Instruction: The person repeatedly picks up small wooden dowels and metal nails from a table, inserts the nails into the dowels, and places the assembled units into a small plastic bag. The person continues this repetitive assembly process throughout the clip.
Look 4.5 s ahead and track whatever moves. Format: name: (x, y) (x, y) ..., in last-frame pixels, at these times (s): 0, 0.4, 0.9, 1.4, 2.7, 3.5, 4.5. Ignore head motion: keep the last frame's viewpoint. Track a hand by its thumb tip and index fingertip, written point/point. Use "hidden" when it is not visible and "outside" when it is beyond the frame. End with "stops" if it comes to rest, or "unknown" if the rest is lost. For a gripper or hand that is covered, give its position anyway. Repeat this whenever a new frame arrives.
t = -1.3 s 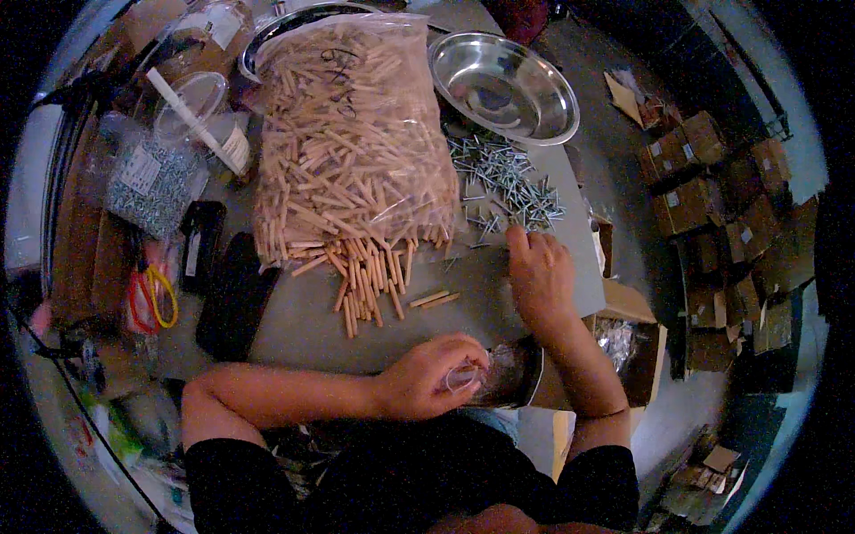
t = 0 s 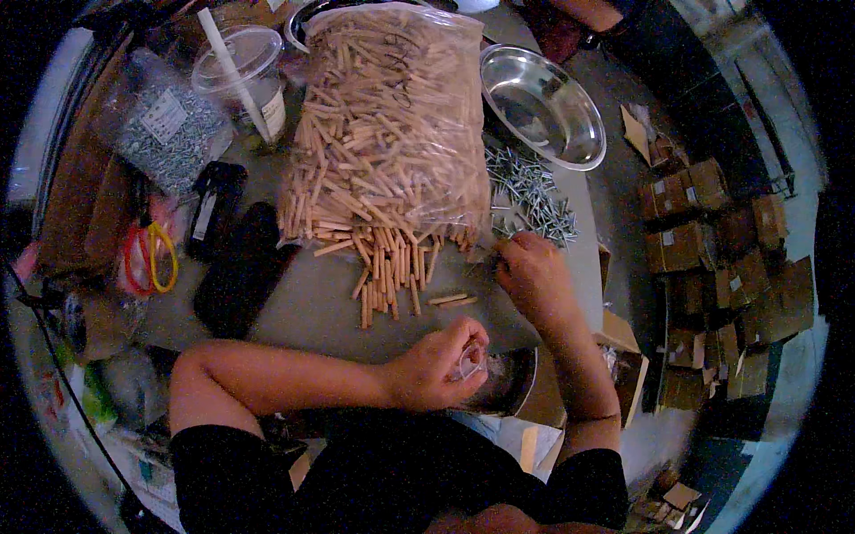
small clear plastic bag: hidden hidden hidden hidden (467, 373) (469, 392) (471, 384)
small bunch of metal nails: (502, 254) (510, 288) (476, 365) hidden hidden hidden hidden
short wooden dowel: (457, 303) (457, 303) (457, 303) (457, 303) (457, 303) (452, 306) (478, 373)
left hand: (485, 376)/(480, 350) (487, 370)/(479, 356) (493, 396)/(487, 364) (481, 369)/(478, 357) (448, 402)/(459, 382) (470, 415)/(463, 408) (484, 393)/(481, 379)
right hand: (508, 264)/(506, 254) (509, 303)/(516, 295) (490, 387)/(482, 362) (494, 379)/(498, 364) (480, 386)/(482, 374) (473, 320)/(469, 299) (499, 373)/(494, 362)

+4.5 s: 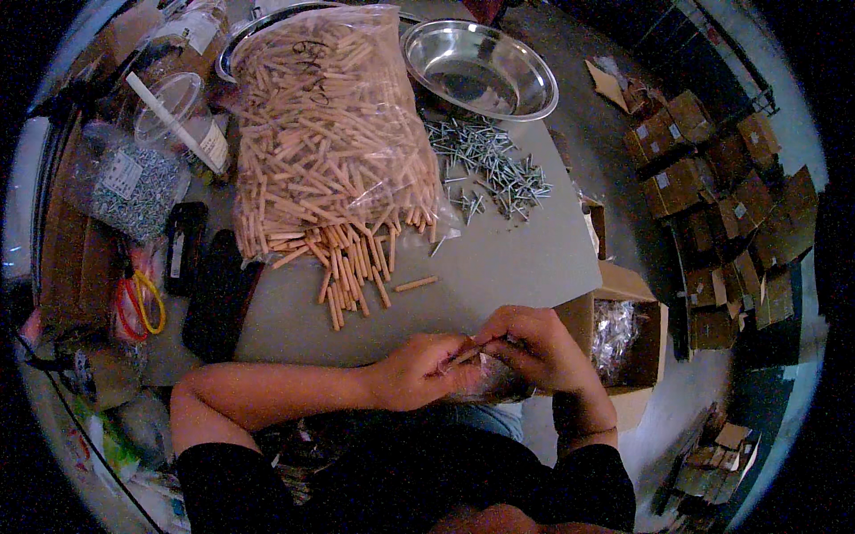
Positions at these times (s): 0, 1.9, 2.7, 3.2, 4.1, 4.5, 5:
small bunch of metal nails: hidden hidden (489, 191) (485, 231) (447, 365) hidden hidden
left hand: (477, 376)/(476, 362) (478, 393)/(476, 369) (480, 392)/(467, 377) (480, 393)/(467, 378) (483, 392)/(489, 361) (482, 375)/(479, 343) (464, 347)/(458, 349)
right hand: (488, 352)/(480, 341) (460, 372)/(450, 355) (487, 201)/(502, 192) (500, 235)/(502, 217) (470, 383)/(456, 365) (481, 370)/(482, 353) (472, 359)/(470, 355)

